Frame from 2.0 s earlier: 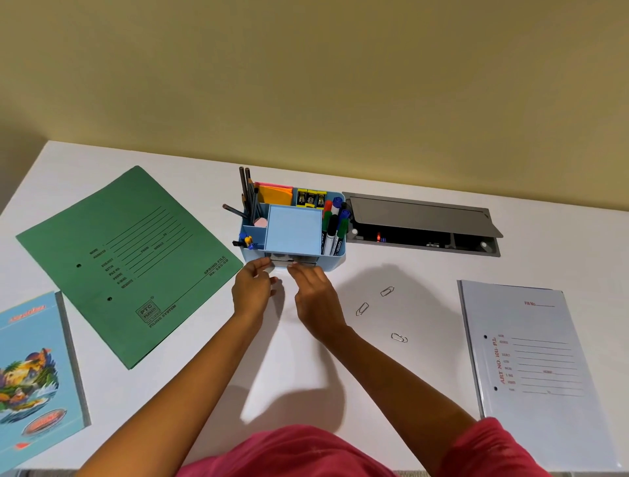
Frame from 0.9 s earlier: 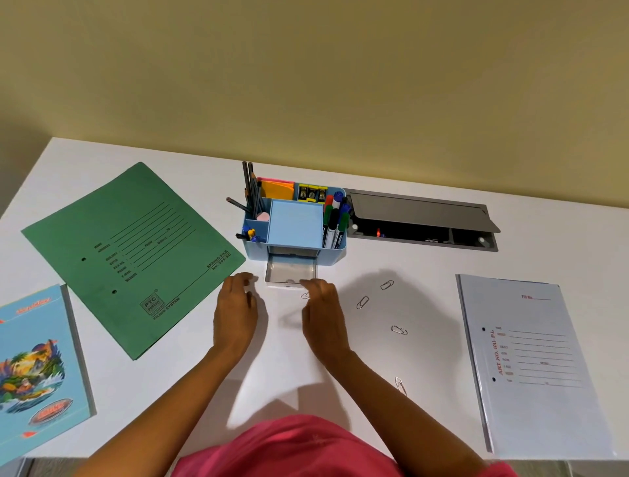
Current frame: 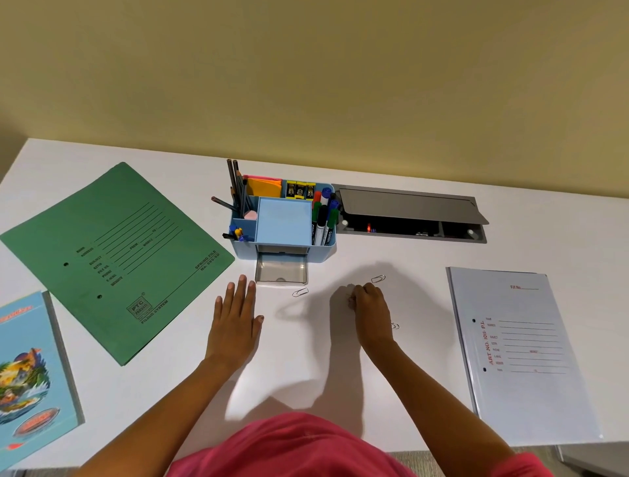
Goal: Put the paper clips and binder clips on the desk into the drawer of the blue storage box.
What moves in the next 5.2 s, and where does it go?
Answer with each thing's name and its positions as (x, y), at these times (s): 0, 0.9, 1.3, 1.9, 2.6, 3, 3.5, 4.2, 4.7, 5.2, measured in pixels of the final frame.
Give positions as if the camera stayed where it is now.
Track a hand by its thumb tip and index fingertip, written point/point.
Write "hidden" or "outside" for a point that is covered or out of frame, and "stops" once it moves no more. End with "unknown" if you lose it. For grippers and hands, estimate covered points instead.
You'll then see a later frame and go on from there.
metal paper clip: (354, 295) (299, 274) (289, 278) (289, 278) hidden hidden hidden hidden hidden hidden
metal paper clip: (394, 326) (394, 326) (386, 319) (375, 309) hidden hidden hidden hidden hidden hidden
metal paper clip: (300, 292) (300, 292) (300, 292) (300, 292) (300, 292) (299, 299) (308, 316) (296, 270) hidden hidden
left hand: (258, 313)/(248, 281) (261, 326)/(248, 294) (258, 324)/(248, 295) stops
right hand: (361, 301)/(356, 300) (299, 274)/(300, 269) (389, 324)/(385, 309) (384, 328)/(373, 316) (312, 295)/(307, 289) (311, 312)/(305, 301) (313, 312)/(313, 308) (294, 274)/(298, 270) (372, 355)/(373, 348) (400, 374)/(400, 372)

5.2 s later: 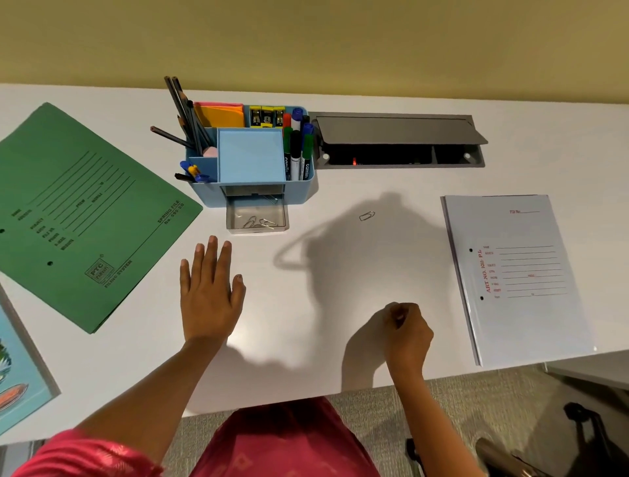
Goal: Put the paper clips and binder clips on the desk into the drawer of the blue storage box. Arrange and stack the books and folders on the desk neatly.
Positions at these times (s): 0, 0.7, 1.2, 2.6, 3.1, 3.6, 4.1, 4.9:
small translucent drawer: (257, 214) (257, 214) (257, 214) (257, 214) (257, 214) (257, 213) (257, 198) (255, 198)
metal paper clip: (397, 315) (261, 215) hidden hidden hidden hidden hidden hidden
metal paper clip: (367, 215) (367, 215) hidden (267, 210) hidden hidden hidden hidden
green file folder: (70, 210) (70, 210) (70, 210) (70, 210) (70, 210) (70, 210) (70, 210) (62, 227)
left hand: (233, 276)/(224, 245) (234, 276)/(222, 245) (234, 277)/(223, 245) (234, 276)/(223, 244) (233, 275)/(224, 244) (231, 241)/(248, 232) (238, 213)/(243, 200) (165, 247)/(135, 220)
right hand: (394, 311)/(394, 309) (265, 218)/(264, 210) (364, 233)/(364, 203) (264, 205)/(266, 202) (306, 237)/(296, 231) (298, 239)/(296, 229) (281, 210)/(280, 201) (310, 173)/(312, 167)

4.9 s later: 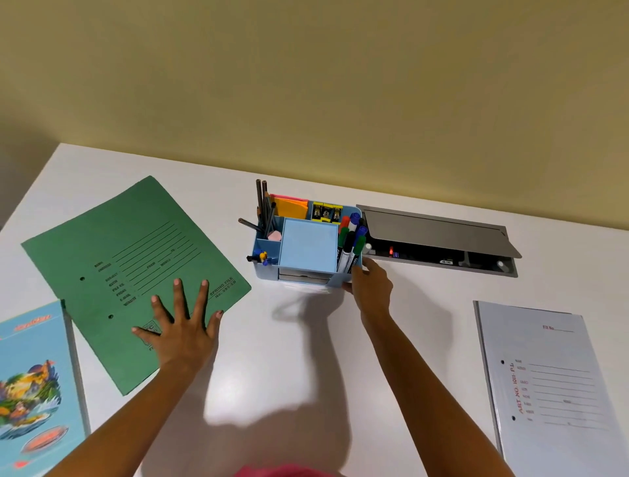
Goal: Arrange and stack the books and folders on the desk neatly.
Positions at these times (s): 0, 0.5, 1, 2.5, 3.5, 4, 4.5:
blue desk storage box: (308, 245) (309, 243) (308, 244) (212, 178) stops
green file folder: (137, 279) (145, 321) (149, 317) stops
left hand: (216, 311)/(197, 283) (227, 360)/(211, 339) (254, 239)/(265, 250) (159, 169)/(163, 173) (137, 158)/(139, 155) (145, 292)/(148, 284) (9, 470)/(14, 462)
right hand: (357, 266)/(358, 259) (354, 269)/(352, 275) (357, 267)/(353, 271) (257, 199)/(251, 202) (265, 206)/(268, 208) (256, 300)/(247, 300) (119, 408)/(124, 414)

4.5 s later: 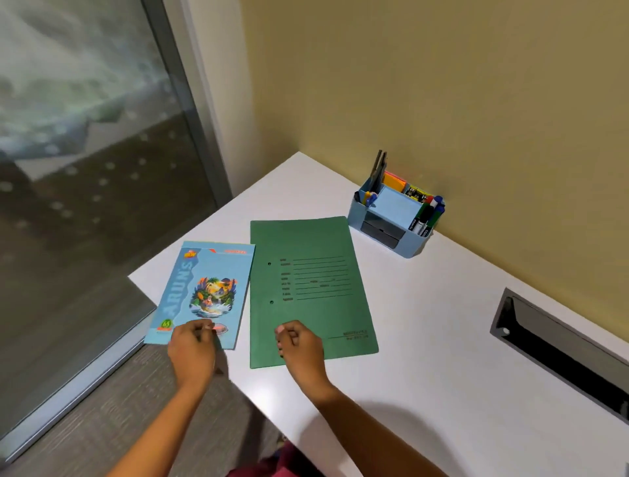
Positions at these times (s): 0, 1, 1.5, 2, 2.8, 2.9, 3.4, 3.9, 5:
light blue illustrated notebook: (204, 292) (211, 296) (211, 298) (232, 286) (423, 300) (434, 307) (451, 303) (452, 292) (462, 282)
left hand: (207, 325)/(207, 323) (156, 341)/(149, 332) (140, 337)/(137, 329) (146, 317)/(143, 310) (358, 332)/(351, 319) (373, 337)/(368, 318) (404, 326)/(400, 312) (416, 304)/(410, 291) (424, 304)/(432, 281)
right hand: (280, 329)/(277, 336) (235, 328)/(246, 314) (245, 320)/(257, 309) (240, 313)/(246, 312) (455, 342)/(469, 334) (470, 349)/(487, 340) (489, 333)/(500, 323) (481, 314)/(480, 312) (460, 323)/(474, 313)

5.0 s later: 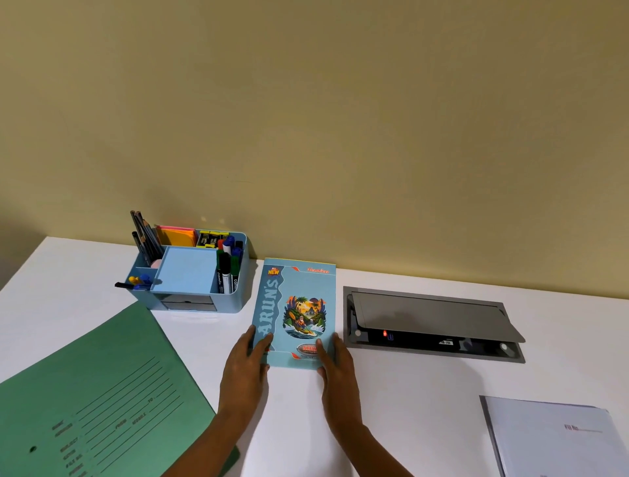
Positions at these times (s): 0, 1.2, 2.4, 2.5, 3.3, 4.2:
green file folder: (103, 418) (107, 440) (78, 452) (80, 442) (296, 417) (369, 475)
light blue illustrated notebook: (296, 312) (289, 337) stops
white file folder with red print: (560, 447) (560, 447) (560, 447) (560, 447) (560, 447) outside
left hand: (267, 362)/(266, 329) outside outside outside outside outside
right hand: (309, 362)/(317, 342) (231, 474)/(222, 441) outside outside outside outside

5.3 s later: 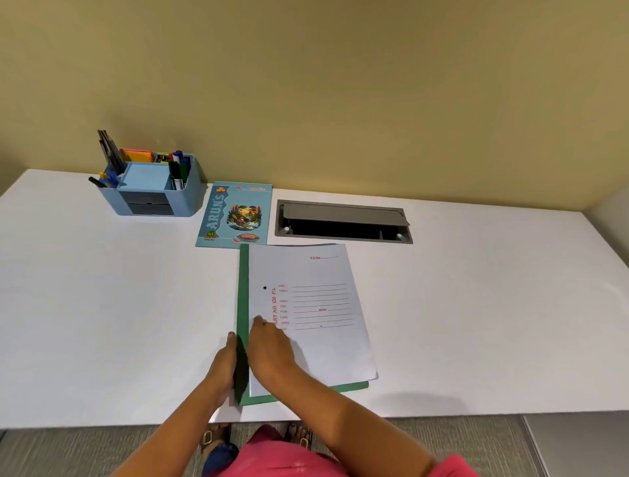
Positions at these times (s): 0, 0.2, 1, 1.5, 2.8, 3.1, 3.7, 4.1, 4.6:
green file folder: (294, 320) (295, 319) (294, 317) (300, 240) (307, 263) (332, 236) (391, 250) (448, 253) (463, 253)
white file folder with red print: (308, 313) (308, 312) (297, 312) (300, 242) (306, 272) (334, 246) (400, 253) (459, 253) (472, 250)
left hand: (235, 334)/(253, 340) (251, 336)/(257, 348) (235, 353)/(233, 341) (238, 274)/(229, 255) (240, 271)/(236, 251) (271, 257)/(266, 242) (346, 260)/(341, 254) (411, 268)/(396, 246) (437, 279)/(423, 250)
right hand: (258, 337)/(261, 320) (291, 322)/(295, 303) (338, 327)/(360, 332) (349, 276)/(366, 262) (353, 288)/(367, 275) (385, 303)/(415, 301) (427, 326)/(450, 314) (467, 322)/(484, 311) (486, 306)/(497, 297)

